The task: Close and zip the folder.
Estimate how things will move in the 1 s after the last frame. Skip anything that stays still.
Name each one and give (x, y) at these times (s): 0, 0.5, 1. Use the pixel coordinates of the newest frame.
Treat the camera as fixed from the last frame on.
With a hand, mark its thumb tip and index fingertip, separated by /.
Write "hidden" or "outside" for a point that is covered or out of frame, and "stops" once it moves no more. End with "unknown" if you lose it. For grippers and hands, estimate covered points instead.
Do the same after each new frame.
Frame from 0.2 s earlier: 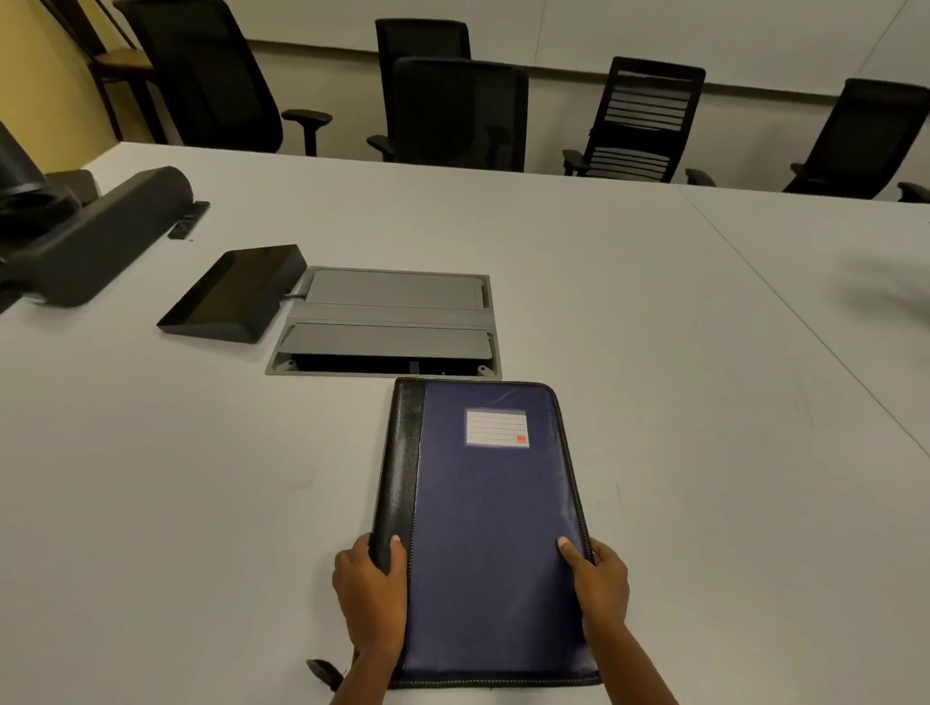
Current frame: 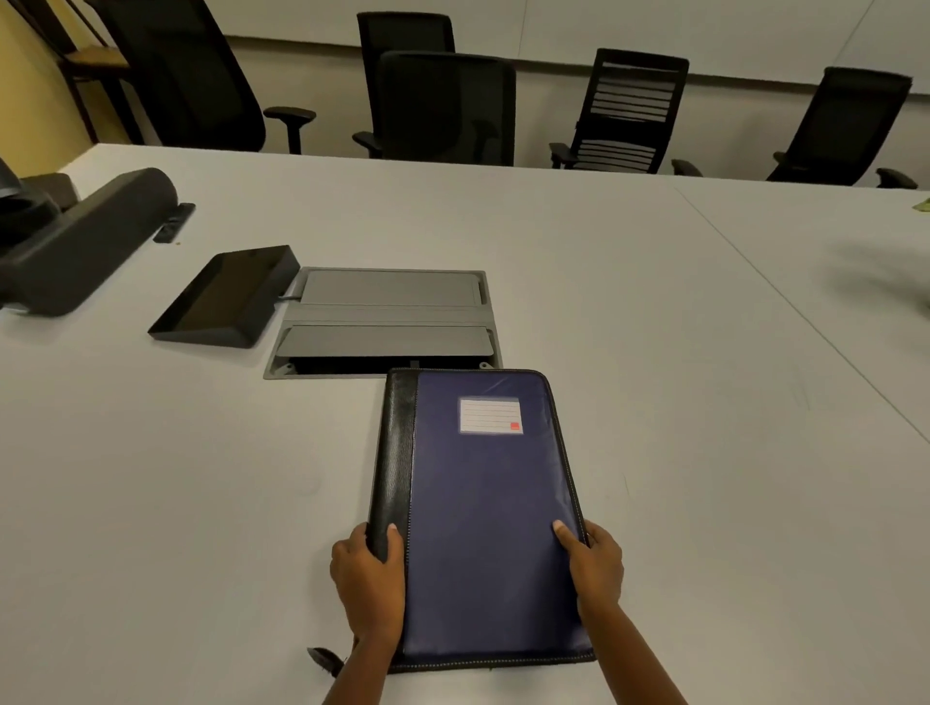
left hand: (388, 530)/(367, 529) (377, 530)/(353, 528) (443, 536)/(421, 488)
right hand: (556, 521)/(569, 524) (543, 519)/(566, 521) (497, 525)/(516, 483)

